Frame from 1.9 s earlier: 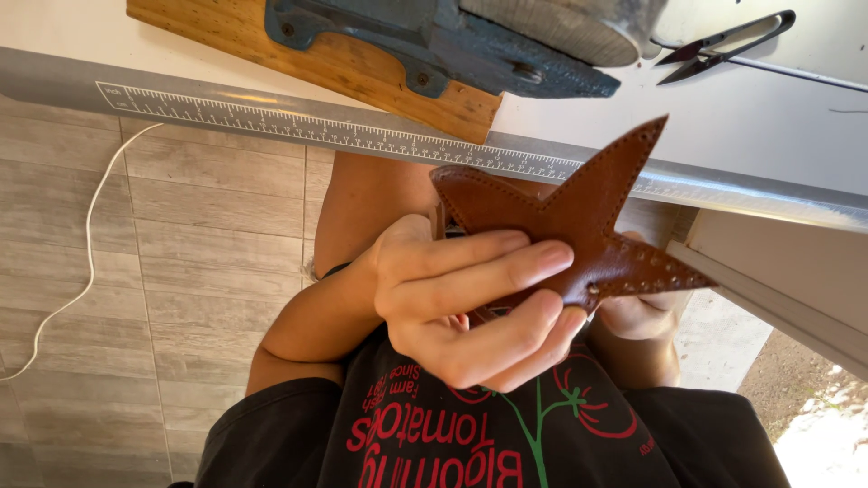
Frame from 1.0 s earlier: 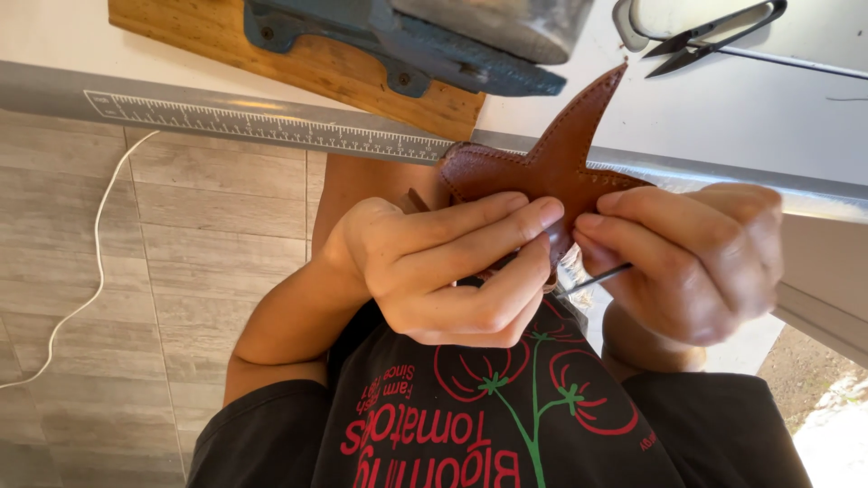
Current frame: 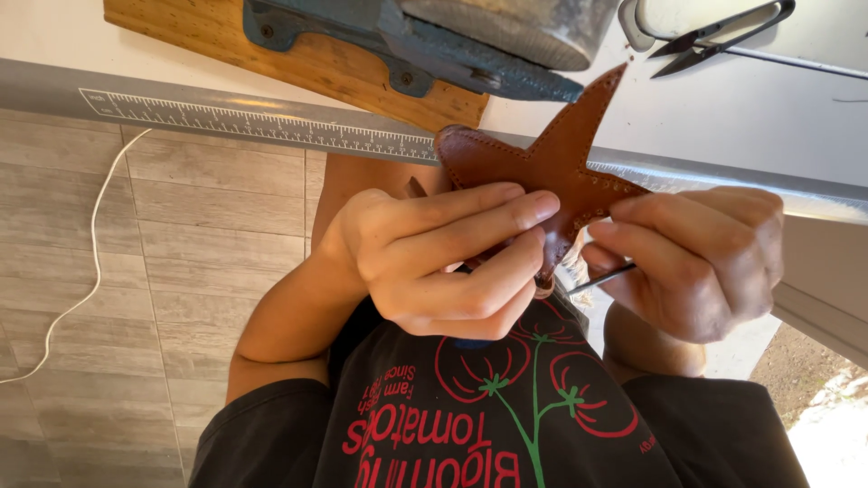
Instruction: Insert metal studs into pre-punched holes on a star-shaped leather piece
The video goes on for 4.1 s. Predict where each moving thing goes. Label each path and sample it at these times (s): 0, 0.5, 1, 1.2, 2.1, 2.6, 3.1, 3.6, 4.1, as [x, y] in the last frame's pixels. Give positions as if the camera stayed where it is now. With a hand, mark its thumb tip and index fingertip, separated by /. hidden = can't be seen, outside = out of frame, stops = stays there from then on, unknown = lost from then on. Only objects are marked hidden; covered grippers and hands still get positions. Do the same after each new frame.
brown leather star with strap: [553, 183] [547, 182] [542, 209] [550, 218] [536, 225] [436, 119] [448, 87] [434, 69] [432, 72]
thin black-handled awl: [604, 277] [579, 273] [688, 302] [650, 298] [630, 268] [608, 137] [592, 41] stops
left hand: [527, 290]/[538, 261] [520, 286]/[534, 258] [479, 289]/[501, 278] [480, 297]/[503, 283] [518, 240]/[484, 206] [418, 116]/[411, 108] [437, 54]/[399, 63] [425, 39]/[383, 62] [422, 40]/[386, 86]
right hand: [601, 248]/[605, 223] [580, 237]/[582, 223] [625, 276]/[695, 241] [633, 254]/[643, 260] [592, 224]/[601, 204] [645, 65]/[635, 36] [738, 46]/[738, 23] [792, 108]/[794, 89] [816, 130]/[818, 114]

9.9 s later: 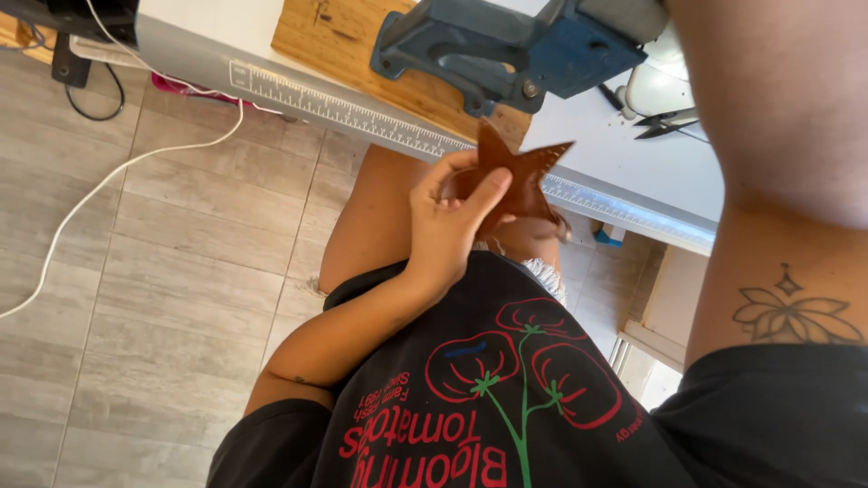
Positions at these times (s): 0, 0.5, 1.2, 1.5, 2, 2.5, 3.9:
brown leather star with strap: [513, 179] [561, 235] [423, 176] [331, 120] [360, 84] [485, 96] [466, 109]
blue hand press on wooden base: [481, 52] [481, 52] [499, 42] [489, 3] outside outside outside
glass jar of studs: hidden hidden hidden hidden outside hidden [525, 47]
left hand: [503, 175]/[491, 159] [572, 236]/[557, 196] [412, 157]/[393, 154] [304, 93]/[294, 93] [352, 65]/[332, 43] [509, 195]/[500, 108] [467, 65]/outside

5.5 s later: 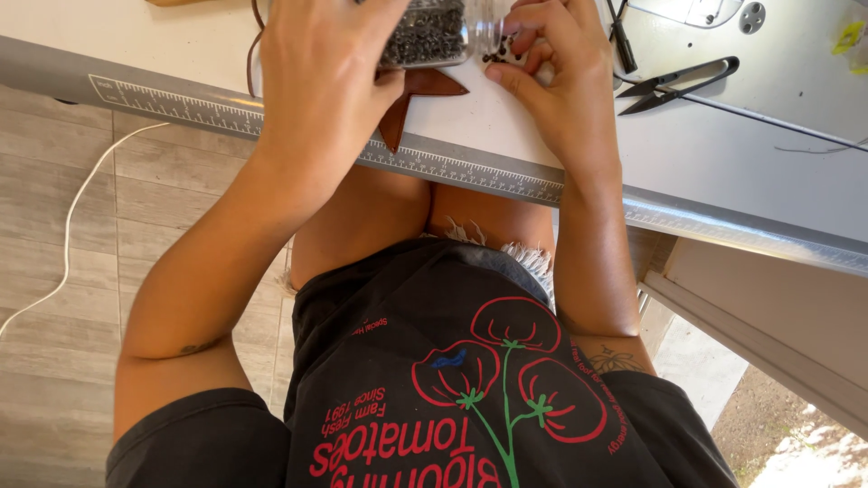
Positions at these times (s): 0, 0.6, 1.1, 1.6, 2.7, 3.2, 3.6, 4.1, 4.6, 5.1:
brown leather star with strap: [414, 92] [414, 92] [414, 92] [414, 92] [400, 106] [403, 160] [439, 191] [449, 202] [445, 210] [427, 238]
glass jar of studs: [434, 30] outside outside outside stops
left hand: [383, 54]/outside [229, 59]/outside outside [370, 165]/[391, 148] [342, 161]/[338, 120] [370, 198]/[359, 156] [399, 222]/[420, 195] [411, 216]/[431, 191] [400, 218]/[427, 196] [427, 259]/[423, 212]
right hand: [487, 64]/[506, 34] [535, 34]/[532, 34] [519, 46]/[518, 49] [545, 46]/[541, 49] [571, 45]/[574, 52] [576, 59]/[584, 66] [437, 211]/[456, 209] [459, 200]/[501, 185] [454, 203]/[473, 203] [439, 212]/[455, 203]

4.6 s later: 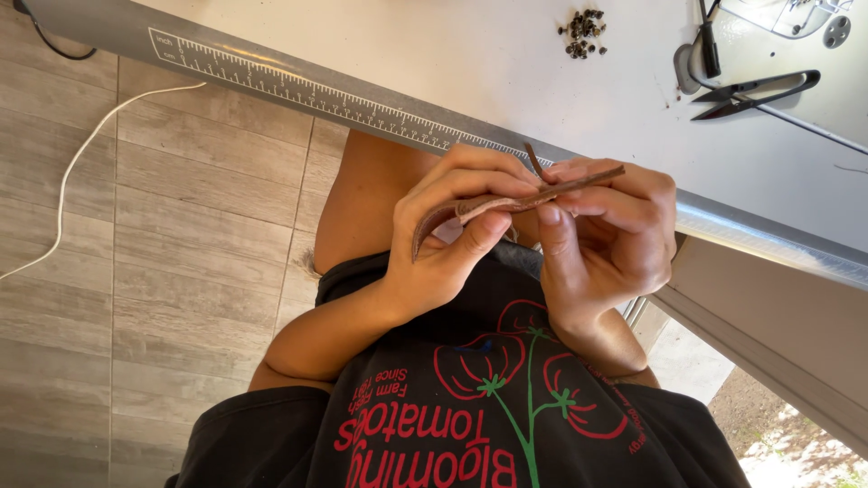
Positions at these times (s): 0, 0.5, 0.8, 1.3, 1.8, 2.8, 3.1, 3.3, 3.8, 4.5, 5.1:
brown leather star with strap: [509, 203] [489, 230] [503, 264] [483, 251] [501, 173] [519, 219] [517, 218] [519, 216] [501, 210] [515, 213] [494, 137]
left hand: [501, 211]/[526, 190] [521, 255]/[521, 206] [478, 251]/[531, 243] [470, 226]/[516, 221] [498, 144]/[513, 149] [530, 178]/[547, 189] [526, 170]/[551, 188] [525, 172]/[554, 184] [490, 188]/[531, 179] [510, 194]/[516, 206] [510, 151]/[522, 146]
right hand: [551, 199]/[567, 200] [535, 207]/[551, 199] [576, 240]/[554, 235] [538, 221]/[526, 225] [621, 24]/[615, 29] [560, 196]/[554, 191] [566, 209]/[560, 201] [571, 205]/[565, 203] [549, 192]/[538, 202] [631, 76]/[650, 73] [617, 136]/[624, 136]

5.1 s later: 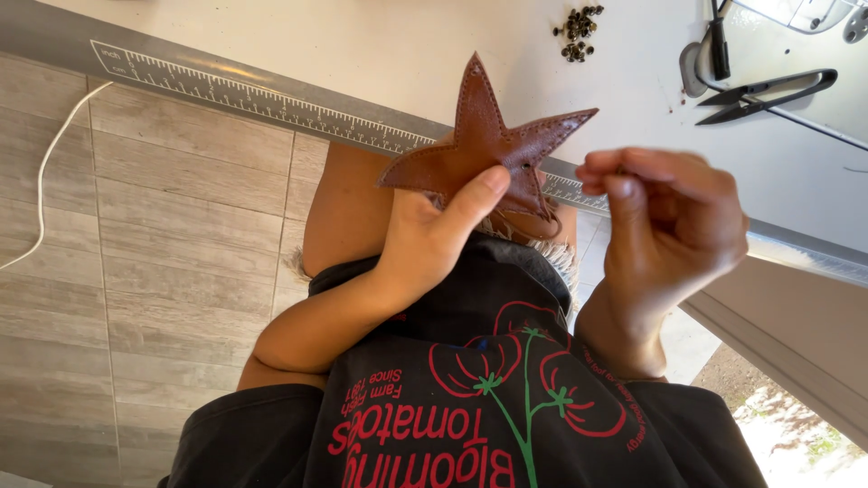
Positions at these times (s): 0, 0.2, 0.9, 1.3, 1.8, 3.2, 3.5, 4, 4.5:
brown leather star with strap: [486, 156] [499, 170] [511, 215] [531, 250] [525, 305] [536, 251] [538, 244] [531, 233] [533, 225]
left hand: [502, 174]/[515, 165] [524, 191]/[533, 157] [527, 225]/[542, 199] [521, 248]/[563, 218] [531, 281]/[545, 280] [526, 360]/[548, 312] [524, 331]/[537, 303] [531, 298]/[531, 292] [532, 295]/[530, 285]
right hand: [618, 161]/[627, 161] [584, 189]/[601, 212] [559, 212]/[572, 214] [569, 223]/[603, 195] [569, 281]/[582, 272] [628, 317]/[573, 291] [553, 287]/[555, 270] [554, 275]/[568, 272] [561, 271]/[561, 247]

